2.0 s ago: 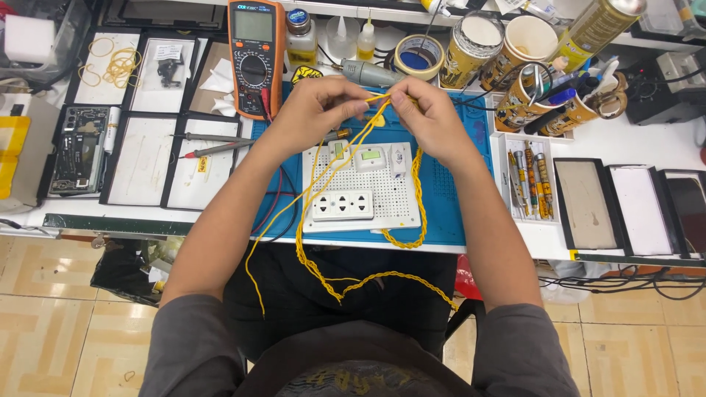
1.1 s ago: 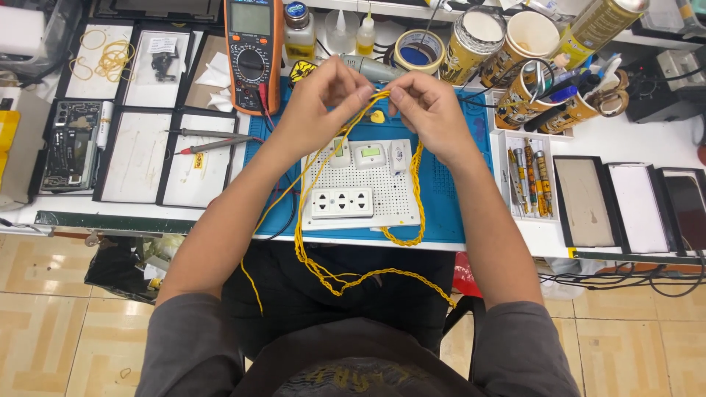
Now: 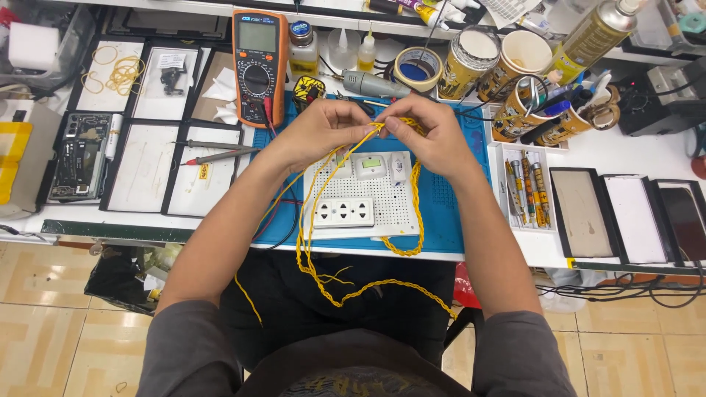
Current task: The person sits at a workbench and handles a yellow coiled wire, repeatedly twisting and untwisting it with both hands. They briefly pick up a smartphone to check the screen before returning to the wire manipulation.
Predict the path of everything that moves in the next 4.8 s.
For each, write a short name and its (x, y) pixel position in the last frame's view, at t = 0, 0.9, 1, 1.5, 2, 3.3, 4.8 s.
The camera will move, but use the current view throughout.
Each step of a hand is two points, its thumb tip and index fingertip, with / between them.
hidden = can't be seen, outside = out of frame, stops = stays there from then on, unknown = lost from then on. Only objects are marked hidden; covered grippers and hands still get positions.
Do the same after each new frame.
yellow braided wire: (377, 129) (376, 130) (380, 126) (410, 156) (382, 145) (379, 137) (372, 142)
left hand: (374, 134)/(378, 130) (361, 127)/(366, 122) (366, 140)/(374, 128) (349, 339)/(377, 315) (311, 187)/(313, 169) (373, 129)/(381, 143) (362, 148)/(365, 139)
right hand: (386, 120)/(377, 119) (379, 114)/(372, 123) (392, 105)/(382, 114) (451, 70)/(441, 81) (390, 110)/(380, 121) (380, 135)/(374, 107) (368, 144)/(355, 134)

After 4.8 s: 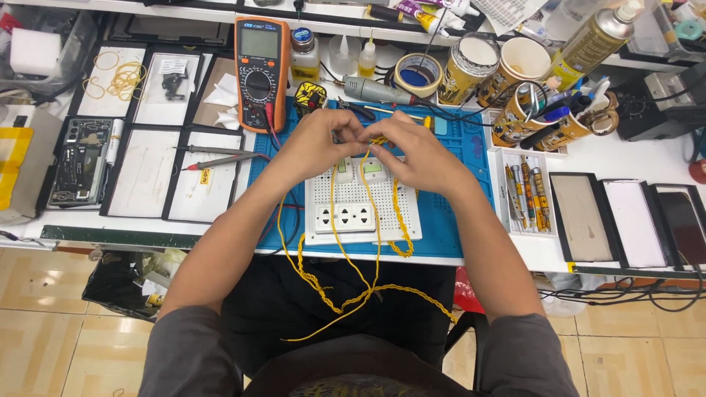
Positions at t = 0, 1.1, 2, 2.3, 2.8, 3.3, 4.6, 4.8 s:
yellow braided wire: (373, 146) (397, 159) (383, 147) (386, 126) (381, 129) (385, 136) (398, 173) (397, 170)
left hand: (363, 151)/(366, 142) (338, 255)/(342, 261) (348, 167)/(344, 147) (381, 137)/(381, 122) (364, 128)/(371, 119) (365, 123)/(368, 124) (376, 171)/(385, 161) (358, 158)/(371, 151)
right hand: (369, 147)/(356, 137) (404, 123)/(398, 120) (391, 131)/(372, 117) (399, 117)/(388, 109) (379, 130)/(376, 120) (385, 119)/(380, 127) (384, 146)/(383, 150) (379, 147)/(379, 150)

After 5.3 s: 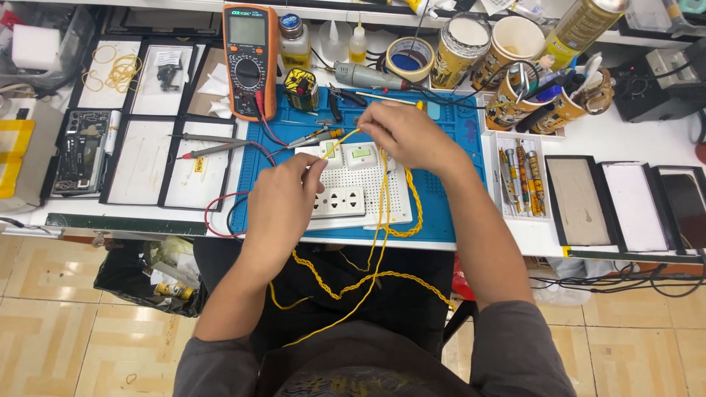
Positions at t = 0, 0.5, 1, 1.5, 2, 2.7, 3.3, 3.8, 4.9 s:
yellow braided wire: (384, 163) (381, 161) (390, 146) (388, 136) (382, 134) (367, 116) (371, 113) (373, 115) (370, 132)
left hand: (322, 161)/(320, 165) (313, 191)/(316, 184) (283, 263)/(300, 296) (160, 293)/(187, 308) (217, 201)/(220, 184) (368, 125)/(356, 97) (359, 124)/(369, 118) (365, 116)/(368, 117) (356, 102)/(351, 103)
right hand: (364, 124)/(362, 131) (367, 115)/(366, 122) (390, 95)/(387, 99) (384, 105)/(381, 111) (387, 105)/(374, 82) (375, 107)/(369, 104) (380, 96)/(377, 94) (383, 108)/(381, 102) (372, 108)/(363, 114)

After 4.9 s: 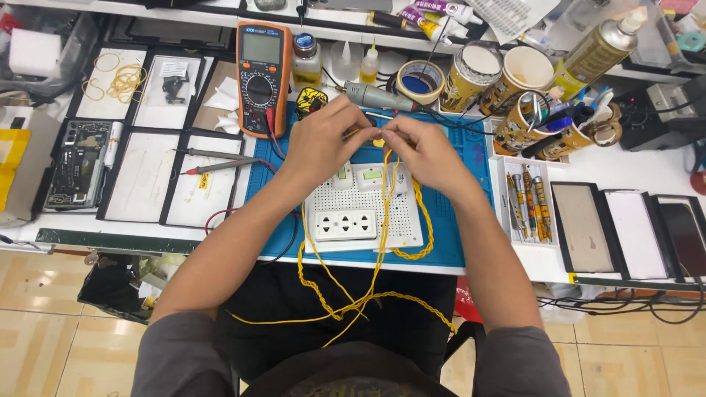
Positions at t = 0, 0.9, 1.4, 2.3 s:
yellow braided wire: (385, 160) (407, 150) (416, 162) (423, 166)
left hand: (372, 129)/(367, 131) (360, 150)/(367, 163) (256, 337)/(274, 355) (393, 150)/(402, 157)
right hand: (388, 136)/(378, 141) (408, 121)/(398, 126) (425, 116)/(416, 118) (418, 111)/(413, 76)

